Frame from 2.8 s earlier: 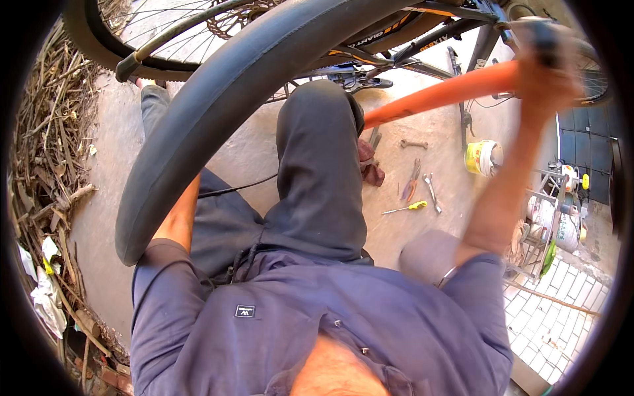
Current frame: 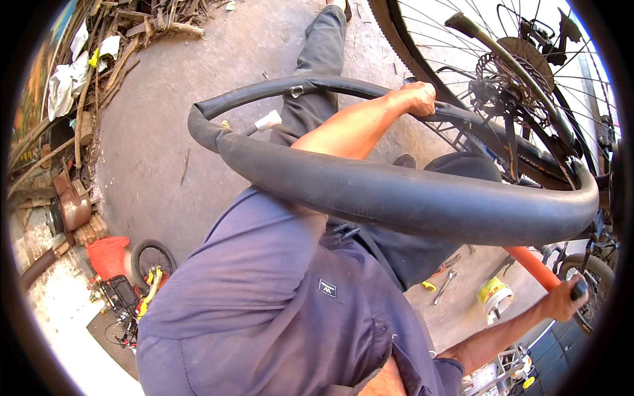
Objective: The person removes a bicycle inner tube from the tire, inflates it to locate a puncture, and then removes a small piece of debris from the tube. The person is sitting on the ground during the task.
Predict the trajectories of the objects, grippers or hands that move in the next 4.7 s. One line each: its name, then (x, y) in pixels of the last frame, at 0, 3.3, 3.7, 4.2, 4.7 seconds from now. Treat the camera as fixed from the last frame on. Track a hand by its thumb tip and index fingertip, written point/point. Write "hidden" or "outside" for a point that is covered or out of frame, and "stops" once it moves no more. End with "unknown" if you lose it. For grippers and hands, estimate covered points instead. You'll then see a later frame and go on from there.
black bicycle inner tube: (406, 203) (409, 212) (404, 236) (404, 283) (404, 283)
orange floor pump: (532, 265) hidden (505, 215) (522, 230) (516, 233)
left hand: (426, 109)/(425, 106) (434, 115)/(430, 109) (411, 99)/(409, 82) (348, 103)/(347, 93) (220, 185)/(224, 186)

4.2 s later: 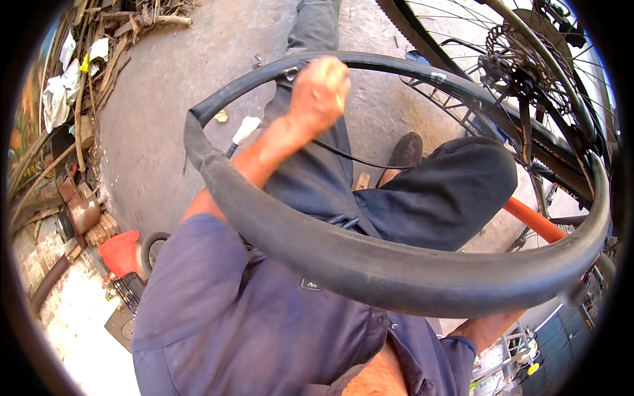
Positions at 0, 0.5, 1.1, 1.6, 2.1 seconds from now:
black bicycle inner tube: (406, 280) (406, 280) (392, 268) (373, 308) (380, 296)
orange floor pump: (533, 220) (527, 225) (519, 226) (529, 238) (532, 238)
left hand: (344, 82)/(341, 72) (215, 179)/(220, 179) (281, 70)/(274, 56) (286, 82)/(285, 78) (298, 102)/(301, 97)
right hand: (578, 209)/(589, 210) (568, 230)/(586, 226) (564, 259)/(583, 249) (573, 253)/(586, 248) (573, 256)/(585, 252)

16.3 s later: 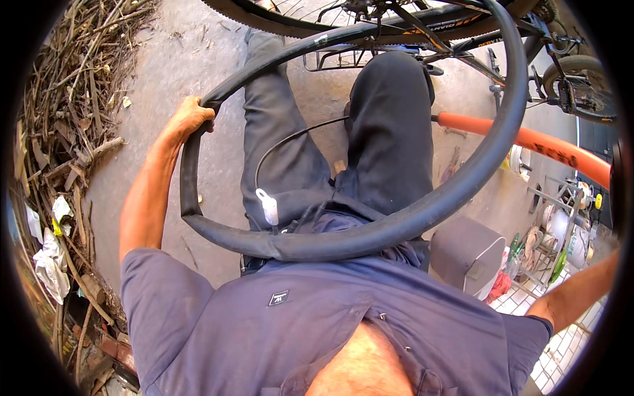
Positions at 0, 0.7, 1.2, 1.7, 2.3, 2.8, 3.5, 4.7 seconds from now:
black bicycle inner tube: (401, 226) (409, 225) (411, 219) (432, 210) (423, 136) (307, 28) (462, 234) (476, 236)
orange floor pump: hidden hidden (475, 114) (461, 117) (467, 91) stops
left hand: (212, 114)/(211, 114) (213, 110)/(212, 109) (215, 108)/(213, 109) (219, 117)/(216, 117) (217, 119)/(214, 118) (244, 118)/(246, 119) (275, 128)/(275, 127) (277, 40)/(290, 49)

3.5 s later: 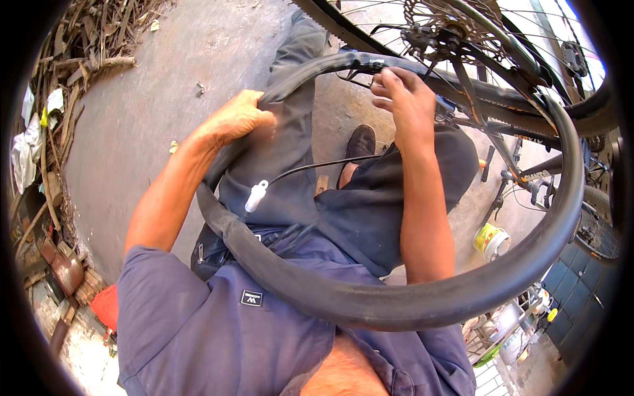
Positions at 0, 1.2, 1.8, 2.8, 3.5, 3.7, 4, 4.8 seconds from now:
black bicycle inner tube: (406, 307) (416, 320) (414, 310) (414, 311) (414, 297) (417, 302) (416, 295) (412, 263)
left hand: (275, 121)/(275, 120) (319, 33)/(329, 48) (302, 133)/(308, 130) (304, 138)/(308, 136) (284, 66)/(296, 87) (296, 92)/(296, 96) (264, 97)/(266, 97) (198, 144)/(214, 128)
right hand: (386, 72)/(384, 73) (343, 57)/(324, 76) (374, 44)/(358, 43) (342, 52)/(328, 55) (285, 148)/(278, 146) (278, 171)/(277, 163) (315, 82)/(308, 105) (385, 69)/(373, 67)

